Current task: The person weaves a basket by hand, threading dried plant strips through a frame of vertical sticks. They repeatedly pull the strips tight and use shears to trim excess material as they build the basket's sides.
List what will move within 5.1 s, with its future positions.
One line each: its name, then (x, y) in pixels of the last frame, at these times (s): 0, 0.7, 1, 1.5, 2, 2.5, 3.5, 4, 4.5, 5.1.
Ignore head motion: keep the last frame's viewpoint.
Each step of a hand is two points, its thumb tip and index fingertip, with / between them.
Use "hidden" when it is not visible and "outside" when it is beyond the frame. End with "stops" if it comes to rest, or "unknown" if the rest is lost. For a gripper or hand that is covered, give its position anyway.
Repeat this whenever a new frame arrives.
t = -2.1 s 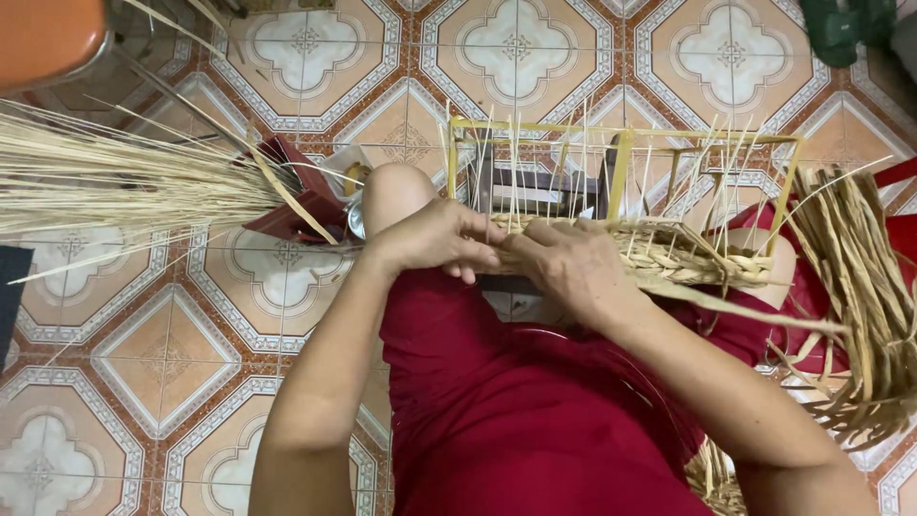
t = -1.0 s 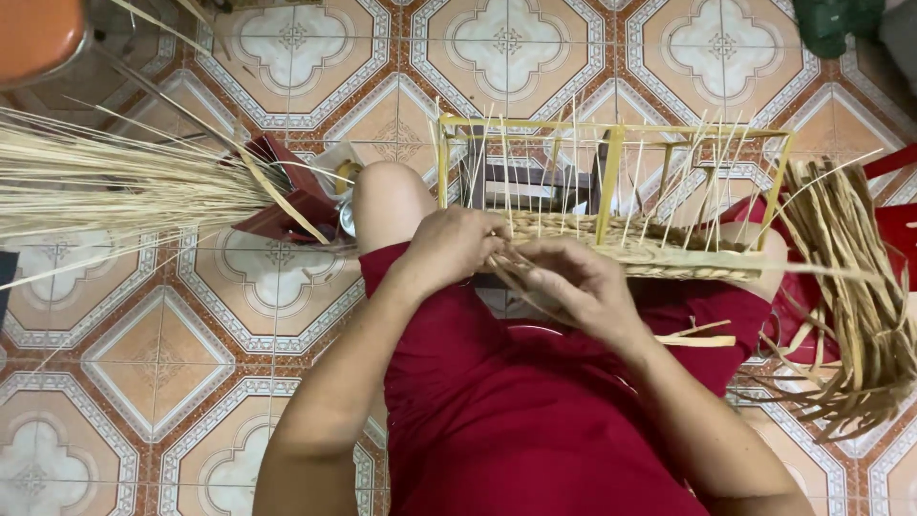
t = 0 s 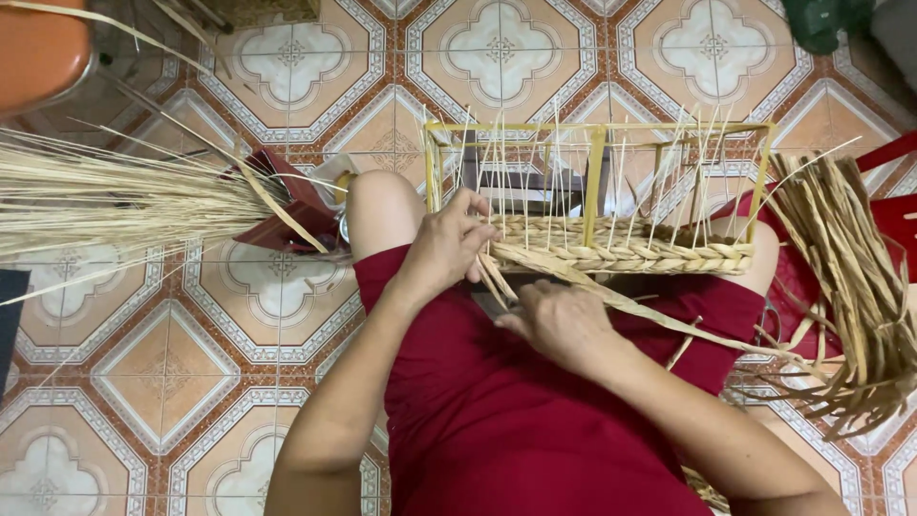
pale dried weaving strip: (659, 318) (674, 338) (551, 285) (585, 344) (581, 336) (690, 307) (771, 195) (747, 303) (616, 270) (596, 287)
tan dried weaving strip: (497, 282) (581, 219) (587, 252) (558, 247) (579, 253) (526, 263) (600, 310) (594, 321) (588, 235) (657, 255)
left hand: (490, 226)/(483, 213) (497, 240)/(492, 231) (488, 240)/(491, 230) (505, 242)/(513, 236) (482, 217)/(485, 207) (511, 249)/(519, 226) (526, 236)/(523, 237) (500, 214)/(503, 204) (558, 259)/(554, 250) (534, 233)/(534, 223)
right hand: (505, 318)/(530, 305) (524, 257)/(533, 233) (516, 214)/(517, 209) (568, 265)/(573, 227) (578, 269)/(590, 255) (536, 269)/(544, 251) (582, 239)/(579, 216) (597, 264)/(618, 250) (623, 249)/(618, 230) (580, 209)/(574, 216)

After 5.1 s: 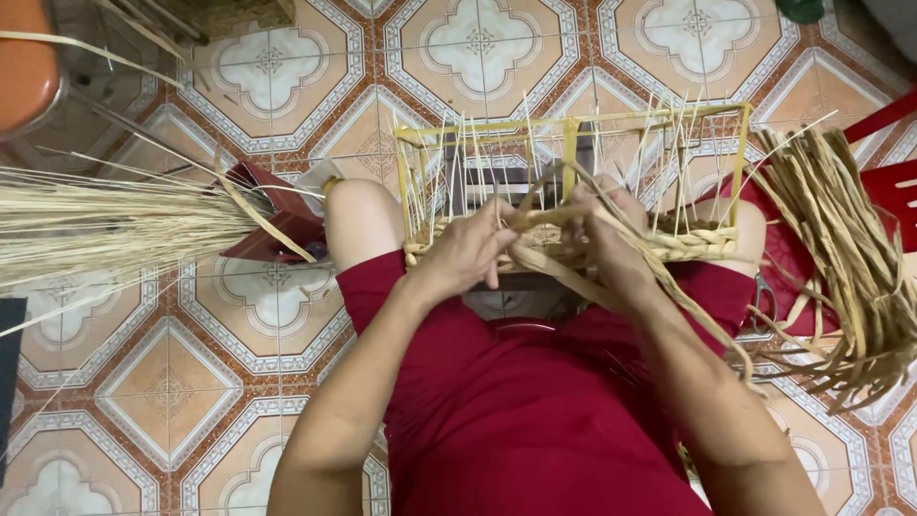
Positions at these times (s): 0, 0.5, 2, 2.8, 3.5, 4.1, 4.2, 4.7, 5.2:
pale dried weaving strip: (580, 284) (595, 330) (599, 149) (608, 256) (610, 264) (734, 252) (772, 263) (609, 313) (604, 292)
tan dried weaving strip: (638, 247) (753, 199) (594, 293) (599, 325) (591, 254) (594, 144) (605, 132) (549, 113) (556, 162)
left hand: (515, 234)/(514, 224) (531, 246)/(537, 235) (529, 235)/(530, 229) (541, 224)/(551, 225) (573, 275)/(581, 256) (553, 231)/(543, 236) (548, 225)/(539, 236) (557, 224)/(548, 231) (554, 241)/(554, 244)
right hand: (559, 207)/(553, 214) (580, 255)/(591, 216) (551, 237)/(550, 224) (610, 256)/(634, 248) (627, 265)/(623, 247) (561, 219)/(564, 205) (574, 229)/(578, 212) (585, 224)/(578, 195) (592, 222)/(581, 215)

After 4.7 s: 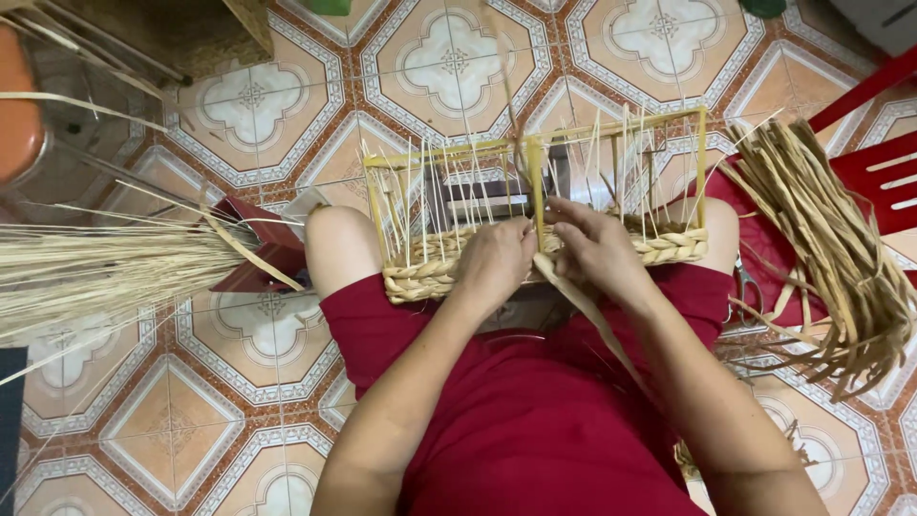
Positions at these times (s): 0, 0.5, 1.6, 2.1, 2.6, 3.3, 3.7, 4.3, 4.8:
woven basket with yellow frame: (539, 209) (540, 212) (528, 231) (523, 227) (524, 229) (521, 224) stops
pale dried weaving strip: (590, 312) (585, 291) (592, 336) (592, 336) (635, 288) (563, 186) (595, 264) (665, 274) (661, 275)
tan dried weaving strip: (513, 122) (527, 167) (712, 295) (717, 330) (738, 306) (650, 310) (574, 282) (547, 291) (646, 203)
left hand: (533, 229)/(525, 236) (532, 245)/(533, 248) (365, 250)/(361, 231) (402, 255)/(393, 233) (535, 282)/(542, 259) (529, 248)/(528, 246) (546, 251)/(560, 242) (531, 235)/(532, 237) (552, 249)/(539, 248)
right hand: (559, 226)/(551, 199) (568, 223)/(557, 217) (675, 270)/(663, 268) (785, 301)/(802, 286) (609, 302)/(608, 283) (559, 267)/(556, 263) (613, 273)/(624, 259) (572, 315)/(569, 299) (599, 278)/(597, 267)

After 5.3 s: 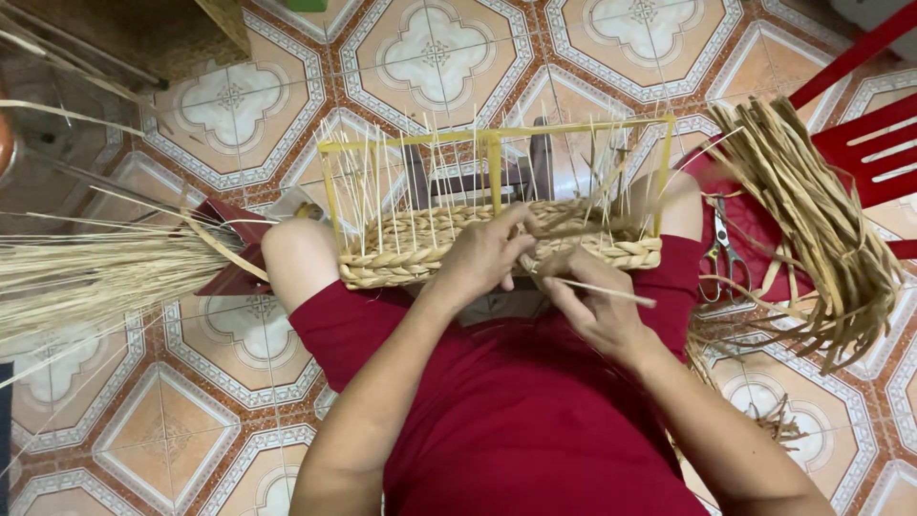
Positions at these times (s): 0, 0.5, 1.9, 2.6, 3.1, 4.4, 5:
pale dried weaving strip: (559, 280) (557, 280) (614, 183) (604, 250) (594, 265) (600, 271) (634, 256)
tan dried weaving strip: (587, 218) (557, 241) (591, 331) (579, 312) (574, 261) (608, 250) (627, 304)
left hand: (533, 238)/(532, 232) (543, 242)/(548, 243) (545, 238)/(541, 240) (519, 213)/(520, 206) (563, 246)/(567, 247) (581, 230)/(581, 222) (598, 260)/(595, 248)
right hand: (551, 276)/(551, 273) (555, 274)/(568, 245) (574, 248)/(568, 240) (604, 269)/(621, 247) (588, 280)/(591, 263) (619, 260)/(630, 257) (636, 276)/(635, 255)

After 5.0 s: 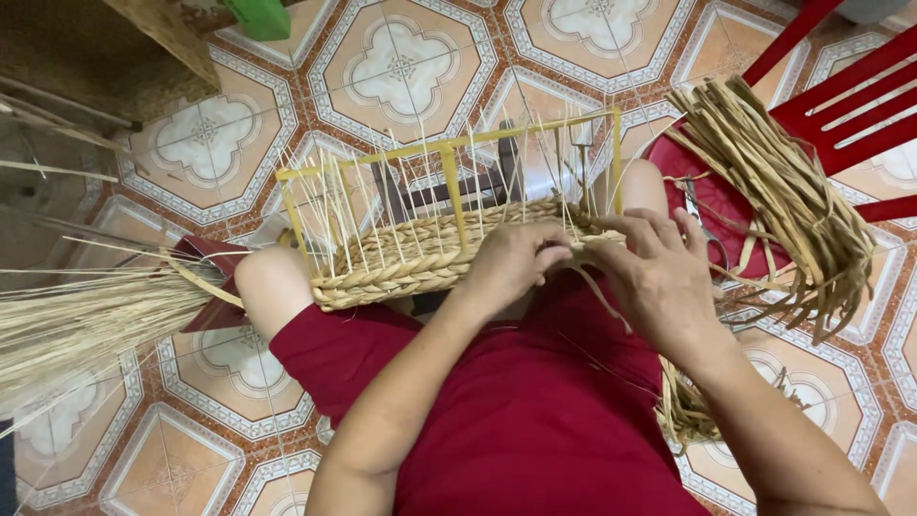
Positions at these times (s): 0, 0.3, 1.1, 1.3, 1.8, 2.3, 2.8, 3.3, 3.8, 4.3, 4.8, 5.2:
woven basket with yellow frame: (454, 216) (452, 216) (451, 215) (451, 215) (451, 219) (453, 215) (453, 216) (455, 215) (439, 219) (435, 217) (445, 207) (454, 214)
pale dried weaving strip: (595, 247) (618, 217) (594, 241) (597, 237) (592, 250) (590, 249) (597, 257) (601, 259) (635, 276) (633, 269) (634, 258) (602, 261)
tan dried weaving strip: (599, 294) (589, 294) (574, 299) (576, 297) (577, 260) (599, 234) (611, 233) (606, 240) (638, 240) stops
long tan dried plant strip: hidden hidden hidden hidden hidden hidden hidden hidden hidden hidden (782, 147) (700, 309)
left hand: (566, 253)/(563, 241) (550, 239)/(549, 232) (555, 225)/(555, 224) (523, 209)/(524, 205) (582, 252)/(578, 244) (565, 240)/(567, 235) (583, 233)/(582, 233) (561, 218)/(562, 203) (580, 235)/(581, 220) (573, 231)/(575, 219) (567, 246)/(554, 197) (589, 302)/(587, 298)
right hand: (598, 266)/(594, 246) (586, 246)/(582, 230) (613, 249)/(623, 243) (621, 243)/(637, 230) (604, 259)/(603, 250) (597, 231)/(587, 206) (613, 245)/(618, 216) (611, 239)/(625, 234) (714, 181)/(713, 169) (722, 177)/(747, 152) (808, 158)/(802, 149) (638, 326)/(630, 289)

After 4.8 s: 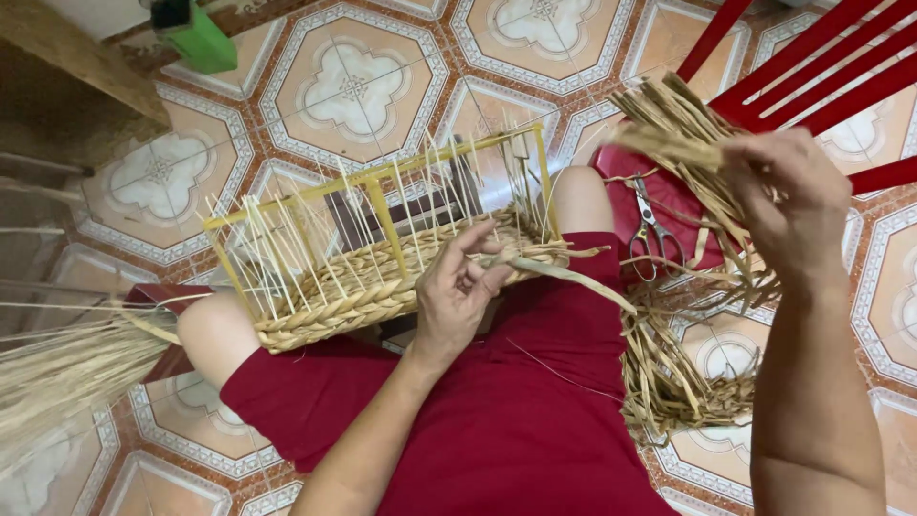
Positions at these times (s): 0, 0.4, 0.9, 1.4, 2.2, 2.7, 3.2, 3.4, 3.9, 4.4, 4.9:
pale dried weaving strip: (573, 277) (548, 279) (545, 283) (559, 299) (559, 299) (559, 299) (563, 293) (553, 293) (579, 325) (537, 285) (565, 243)
long tan dried plant strip: (702, 155) (643, 319) (694, 287) (678, 275) (677, 295) (667, 293) (672, 290) (666, 294) (670, 294) (602, 296) (602, 300)
left hand: (507, 271)/(490, 224) (538, 322)/(538, 317) (509, 262)/(503, 249) (514, 277)/(513, 273) (515, 271)/(508, 265) (510, 284)/(510, 280) (517, 249)/(512, 248) (511, 264)/(512, 256) (518, 284)/(512, 274) (526, 251)/(520, 245) (528, 254)/(527, 251)
right hand: (727, 164)/(720, 156) (588, 341)/(576, 304) (568, 262)/(571, 246) (541, 259)/(537, 235) (551, 251)/(557, 237) (542, 254)/(550, 241) (569, 246)/(570, 235) (546, 255)/(547, 242) (522, 267)/(525, 251) (558, 295)/(566, 283) (559, 229)/(544, 220)

